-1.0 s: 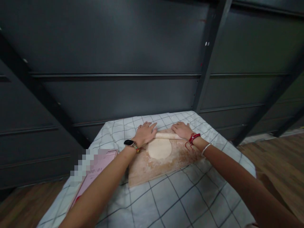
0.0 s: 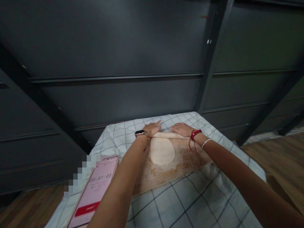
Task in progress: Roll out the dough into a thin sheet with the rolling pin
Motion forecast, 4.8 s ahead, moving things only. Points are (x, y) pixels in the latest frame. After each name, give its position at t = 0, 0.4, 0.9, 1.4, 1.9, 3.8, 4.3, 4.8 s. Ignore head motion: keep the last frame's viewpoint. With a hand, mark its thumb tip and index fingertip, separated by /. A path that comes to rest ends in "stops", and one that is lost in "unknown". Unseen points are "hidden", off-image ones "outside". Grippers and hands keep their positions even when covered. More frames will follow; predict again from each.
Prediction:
wooden rolling pin: (168, 135) (167, 135) (166, 128) (164, 141) (164, 143) (162, 145) stops
left hand: (160, 126)/(160, 121) (158, 127)/(160, 122) (153, 121)/(154, 115) (152, 134)/(153, 127) (153, 135)/(153, 130) (150, 138)/(151, 133) (151, 141)/(151, 135) (153, 140)/(151, 135)
right hand: (172, 130)/(172, 131) (171, 133)/(174, 133) (171, 131)/(176, 126) (168, 134)/(167, 132) (167, 137)/(166, 136) (166, 141)/(163, 138) stops

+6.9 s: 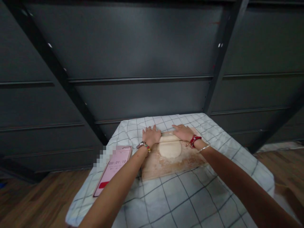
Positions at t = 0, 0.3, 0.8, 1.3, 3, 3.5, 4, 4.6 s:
wooden rolling pin: (170, 138) (171, 143) (172, 149) (170, 143) (171, 146) (169, 139) (170, 143) (170, 146)
left hand: (161, 133)/(158, 128) (159, 139)/(156, 131) (160, 153)/(159, 142) (160, 138)/(161, 136) (161, 138)/(161, 134) (160, 135)/(157, 132) (160, 138)/(158, 130) (159, 135)/(157, 129)
right hand: (172, 134)/(172, 129) (176, 139)/(176, 138) (181, 158)/(179, 145) (175, 139)/(172, 137) (176, 137)/(171, 134) unknown

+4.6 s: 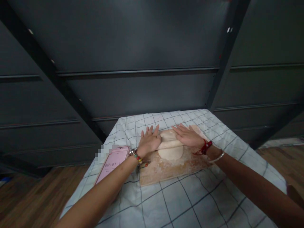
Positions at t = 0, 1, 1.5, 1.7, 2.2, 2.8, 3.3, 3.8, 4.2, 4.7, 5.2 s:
left hand: (158, 133)/(156, 126) (157, 135)/(155, 128) (157, 135)/(155, 128) (158, 136)/(156, 128) (157, 137)/(157, 130) (158, 137)/(156, 129) (158, 138)/(157, 129) stops
right hand: (174, 135)/(172, 126) (178, 140)/(174, 130) (175, 136)/(169, 130) (175, 136)/(169, 130) (175, 139)/(171, 131) (176, 136)/(171, 129) (177, 137)/(171, 130) (175, 137)/(170, 130) (175, 138)/(169, 130) (176, 138)/(169, 131) (177, 139)/(172, 132)

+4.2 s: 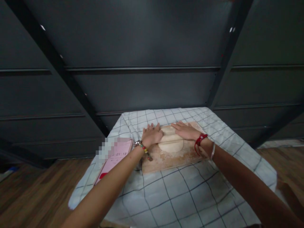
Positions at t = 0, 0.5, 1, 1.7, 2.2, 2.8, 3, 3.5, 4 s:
right hand: (176, 135)/(170, 127) (177, 135)/(170, 128) (178, 136)/(172, 129) (177, 136)/(172, 129) (180, 125)/(180, 120) (178, 129)/(177, 126) (182, 135)/(177, 130) (180, 133)/(176, 127) (182, 136)/(174, 130)

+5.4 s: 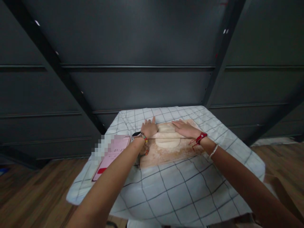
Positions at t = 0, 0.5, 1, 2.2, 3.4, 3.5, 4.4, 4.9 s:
wooden rolling pin: (168, 135) (166, 136) (168, 142) (167, 137) (169, 143) (167, 137) (169, 142) (171, 149)
left hand: (158, 129)/(156, 119) (157, 133)/(157, 122) (157, 134)/(157, 124) (157, 130)/(153, 121) (160, 136)/(159, 126) (160, 137)/(158, 126) (159, 138)/(157, 127) (160, 140)/(158, 129)
right hand: (175, 131)/(170, 125) (175, 130)/(169, 125) (177, 133)/(169, 128) (173, 130)/(170, 126) (174, 135)/(168, 130) (174, 135)/(168, 129) (175, 137)/(169, 129) (175, 139)/(169, 131)

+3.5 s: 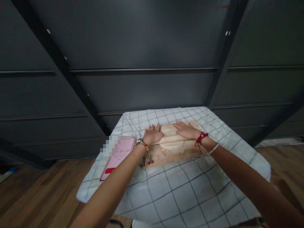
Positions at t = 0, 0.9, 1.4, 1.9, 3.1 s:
wooden rolling pin: (171, 139) (173, 144) (175, 151) (176, 156) (167, 128)
left hand: (164, 138)/(162, 127) (163, 139)/(161, 128) (164, 142)/(162, 131) (165, 151)/(163, 137) (155, 128)/(155, 116)
right hand: (178, 137)/(171, 131) (179, 139)/(173, 131) (179, 140)/(173, 133) (182, 151)/(176, 141) (173, 130)/(173, 128)

